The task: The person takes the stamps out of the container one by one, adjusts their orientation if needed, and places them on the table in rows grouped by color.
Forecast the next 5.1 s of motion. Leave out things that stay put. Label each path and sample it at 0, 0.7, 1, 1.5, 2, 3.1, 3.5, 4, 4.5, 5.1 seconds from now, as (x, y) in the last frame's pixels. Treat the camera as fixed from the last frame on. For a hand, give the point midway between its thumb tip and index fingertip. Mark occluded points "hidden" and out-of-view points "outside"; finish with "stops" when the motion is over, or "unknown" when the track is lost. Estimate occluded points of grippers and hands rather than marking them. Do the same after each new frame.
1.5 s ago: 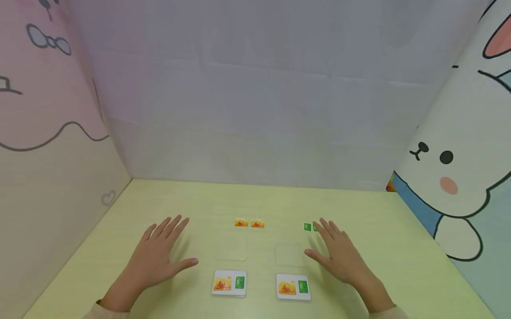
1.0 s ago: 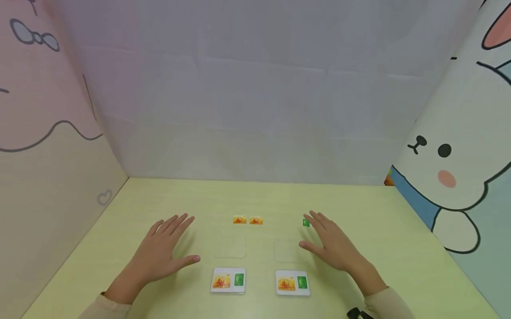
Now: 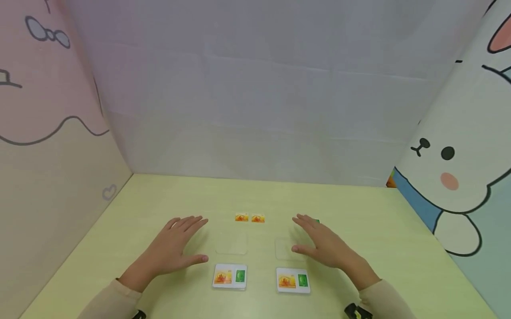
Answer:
left hand: (206, 238) (207, 241) (208, 244) (208, 257) (211, 266) (216, 271) unknown
right hand: (291, 233) (282, 238) (280, 241) (276, 247) (271, 253) (261, 265) (258, 266) (256, 268) (250, 268) (246, 270)

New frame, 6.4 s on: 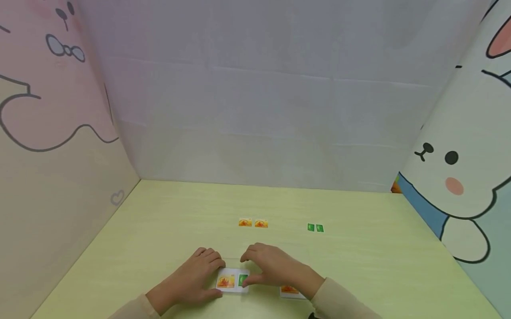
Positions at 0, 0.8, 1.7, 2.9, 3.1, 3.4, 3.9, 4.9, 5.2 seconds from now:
right hand: (240, 274) (238, 275) (234, 273) (229, 277) stops

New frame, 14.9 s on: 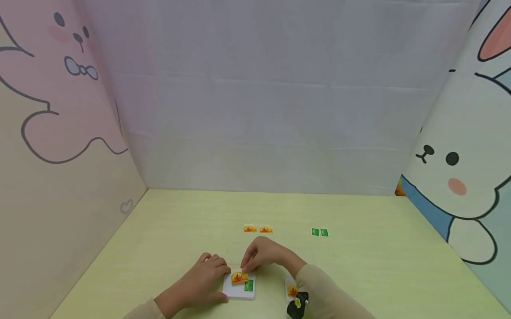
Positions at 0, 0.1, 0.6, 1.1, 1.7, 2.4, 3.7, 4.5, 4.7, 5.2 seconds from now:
orange and yellow postage stamp: (240, 278) (240, 277) (242, 274) (243, 274) (246, 267) (246, 260) (250, 250) (250, 245) stops
right hand: (242, 269) (242, 268) (243, 266) (246, 268) (248, 261) (249, 254) (251, 245) (251, 241) stops

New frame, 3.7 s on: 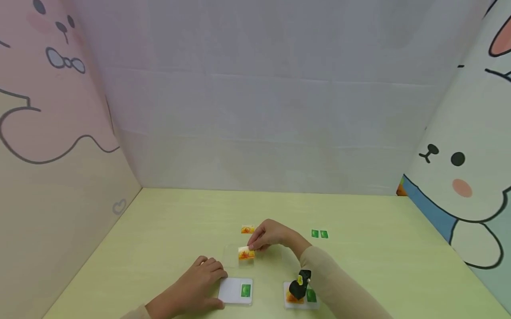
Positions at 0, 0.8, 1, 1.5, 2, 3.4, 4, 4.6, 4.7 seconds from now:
orange and yellow postage stamp: (247, 253) (247, 248) (246, 247) (244, 246) (240, 242) (239, 240) (238, 239) stops
right hand: (248, 248) (248, 243) (248, 243) (246, 242) (242, 238) (241, 235) (240, 235) (239, 231) (239, 231)

